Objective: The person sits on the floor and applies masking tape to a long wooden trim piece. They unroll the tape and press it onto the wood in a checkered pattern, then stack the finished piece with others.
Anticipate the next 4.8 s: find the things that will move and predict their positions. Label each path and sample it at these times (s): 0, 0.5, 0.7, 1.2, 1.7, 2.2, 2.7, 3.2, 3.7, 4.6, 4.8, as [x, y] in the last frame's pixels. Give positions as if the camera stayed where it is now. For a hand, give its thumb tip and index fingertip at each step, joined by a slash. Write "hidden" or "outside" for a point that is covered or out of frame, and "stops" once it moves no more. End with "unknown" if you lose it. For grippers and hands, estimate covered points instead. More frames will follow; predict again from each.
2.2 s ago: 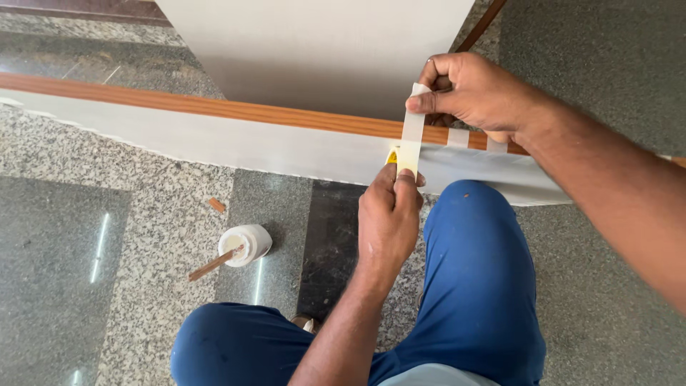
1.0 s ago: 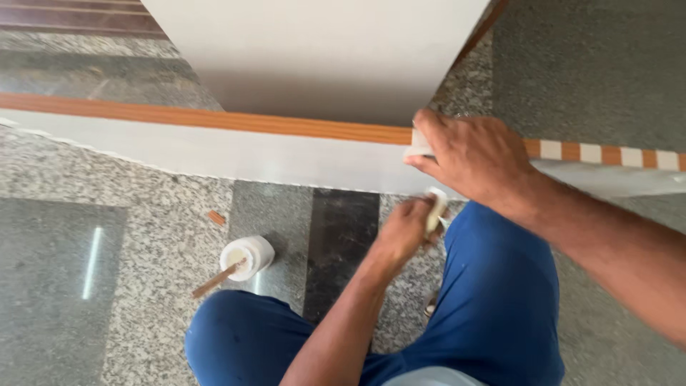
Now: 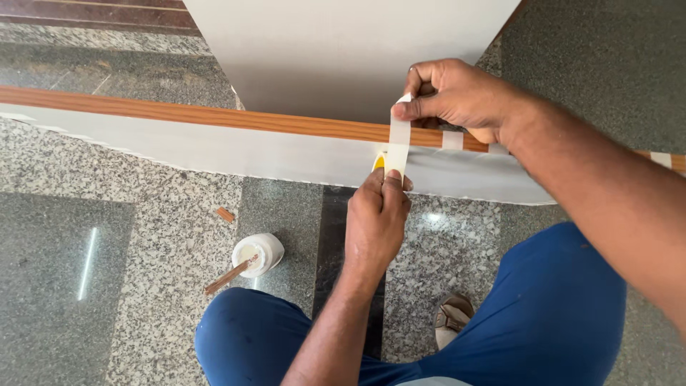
roll of masking tape: [388, 167] [392, 177] [391, 173] [376, 182] [335, 175] [344, 175] [357, 168] [358, 170] [330, 189] [316, 177] [321, 184]
left hand: [392, 170]/[405, 192] [392, 162]/[404, 195] [392, 156]/[404, 188] [389, 191]/[396, 196] [346, 174]/[360, 192] [347, 180]/[363, 194] [360, 154]/[371, 189] [355, 160]/[373, 183] [349, 209]/[356, 193] [315, 177]/[332, 195] [318, 165]/[333, 195]
right hand: [395, 115]/[405, 111] [388, 125]/[390, 126] [390, 155]/[402, 128] [387, 159]/[404, 116] [348, 103]/[355, 107] [351, 111]/[365, 109] [354, 124]/[345, 124] [355, 156]/[382, 128] [352, 161]/[360, 107] [320, 123]/[330, 123] [326, 130]/[324, 136]

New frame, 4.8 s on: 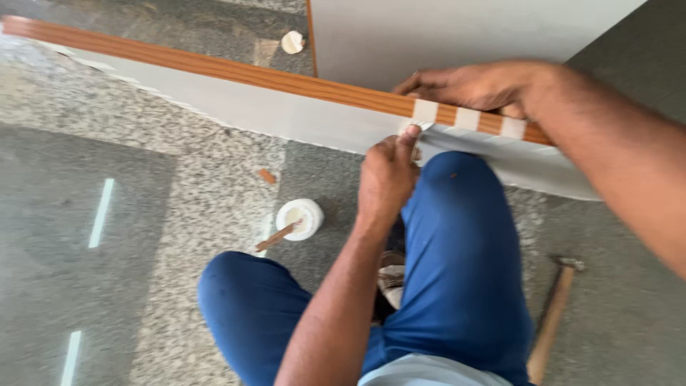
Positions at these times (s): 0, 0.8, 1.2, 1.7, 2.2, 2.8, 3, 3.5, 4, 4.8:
roll of masking tape: [411, 146] [426, 183] [395, 149] [373, 124] [380, 128] [401, 152] [386, 155] [348, 140] [342, 108] [340, 130]
left hand: [414, 125]/[418, 159] [417, 136]/[420, 145] [413, 171]/[413, 172] [374, 126]/[388, 146] [382, 111]/[389, 147] [389, 117]/[404, 145] [380, 144]/[393, 171] [357, 152]/[359, 150] [353, 136]/[364, 135] [343, 127]/[357, 156]
right hand: [420, 89]/[411, 96] [412, 126]/[440, 84] [412, 138]/[412, 107] [386, 58]/[393, 59] [376, 70]/[374, 80] [376, 104]/[409, 68] [376, 90]/[401, 50] [379, 76]/[399, 52] [355, 110]/[356, 81] [352, 85]/[365, 89]

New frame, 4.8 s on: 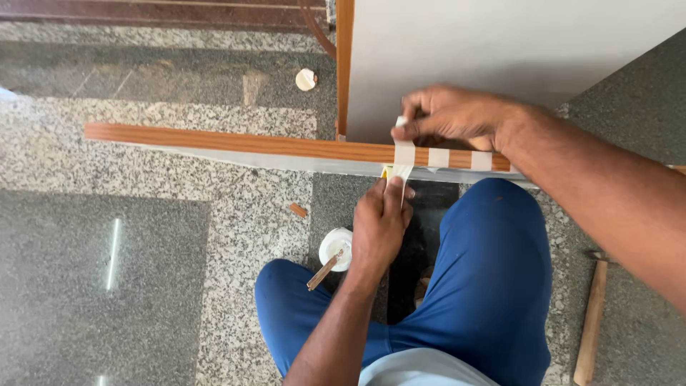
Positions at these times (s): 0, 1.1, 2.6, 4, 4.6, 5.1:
roll of masking tape: [393, 180] [400, 177] [357, 174] [332, 192] [328, 168] [337, 177]
left hand: [398, 178]/[412, 201] [400, 161]/[413, 188] [358, 165]/[370, 188] [349, 197]/[355, 204] [326, 159]/[342, 184] [335, 162]/[351, 190]
right hand: [399, 138]/[408, 138] [402, 162]/[411, 135] [357, 125]/[365, 127] [334, 162]/[348, 153] [330, 125]/[338, 121] [330, 147]/[351, 147]

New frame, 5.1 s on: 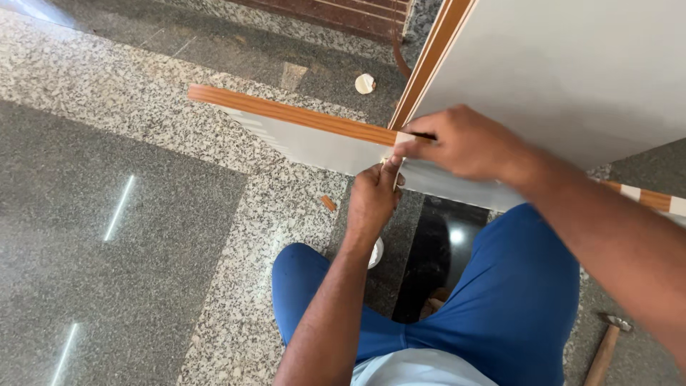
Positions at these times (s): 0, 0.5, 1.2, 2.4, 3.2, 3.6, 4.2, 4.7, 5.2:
roll of masking tape: [392, 170] [404, 191] [365, 149] [373, 156] [334, 150] [340, 139] [343, 143] [348, 143] [314, 148]
left hand: [395, 156]/[401, 186] [402, 177]/[410, 199] [368, 146]/[379, 172] [368, 143]/[383, 169] [340, 143]/[353, 166] [343, 128]/[353, 159] [344, 124]/[354, 159] [339, 133]/[357, 160] [329, 168]/[336, 161]
right hand: [399, 139]/[413, 145] [390, 160]/[409, 129] [379, 83]/[386, 90] [364, 140]/[387, 110] [355, 79]/[363, 86] [352, 97]/[351, 106] [342, 122]/[358, 113] [334, 131]/[356, 102] [322, 142]/[323, 107]

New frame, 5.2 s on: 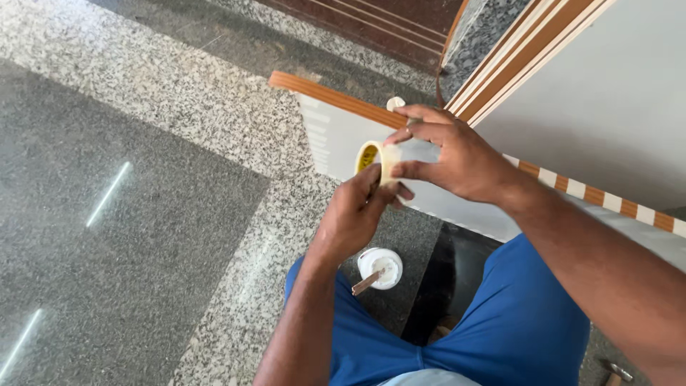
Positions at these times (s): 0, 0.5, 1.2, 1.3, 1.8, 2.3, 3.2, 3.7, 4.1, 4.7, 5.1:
roll of masking tape: [378, 167] [370, 150] [372, 154] [372, 155] [384, 179] [334, 142] [331, 149] [338, 139] [345, 146] [346, 144] [336, 150]
left hand: [392, 189]/[396, 183] [369, 149]/[378, 175] [374, 136]/[378, 172] [376, 136]/[379, 172] [377, 161]/[381, 188] [350, 162]/[356, 167] [337, 144]/[341, 172] [339, 136]/[345, 163] [347, 131]/[353, 163] [343, 132]/[349, 155] [346, 152]/[349, 164]
right hand: [396, 163]/[396, 130] [388, 92]/[392, 96] [379, 109]/[382, 114] [374, 132]/[388, 123] [369, 143]/[390, 112] [355, 142]/[357, 104] [352, 98]/[358, 101] [355, 91]/[363, 97] [351, 112]/[347, 123] [338, 113]/[361, 99] [339, 117]/[344, 72]

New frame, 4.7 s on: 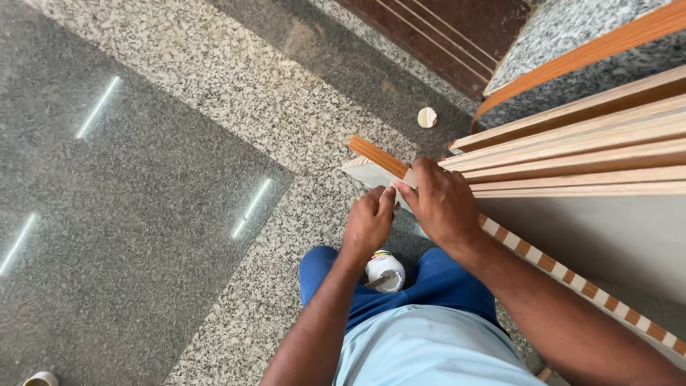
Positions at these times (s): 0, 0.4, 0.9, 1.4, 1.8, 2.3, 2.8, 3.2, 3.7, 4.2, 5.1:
roll of masking tape: [391, 197] [384, 207] [374, 193] [372, 193] [376, 189] [390, 180] [371, 190] [375, 185] [376, 172] [372, 174] [370, 175]
left hand: [392, 189]/[391, 204] [393, 215]/[392, 219] [391, 198]/[383, 212] [374, 195]/[375, 213] [383, 176]/[381, 204] [390, 170]/[394, 191] [390, 201]/[387, 199] [394, 185]/[387, 197] [382, 168]/[378, 188] [378, 174]/[373, 196] [378, 176]/[374, 197]
right hand: [395, 186]/[418, 176] [397, 192]/[409, 151] [415, 146]/[414, 151] [396, 152]/[404, 151] [387, 153]/[377, 150] [389, 166]/[406, 152] [393, 171]/[400, 129] [418, 129]/[425, 141] [403, 122]/[415, 124] [398, 127]/[413, 131] [402, 127]/[416, 132]

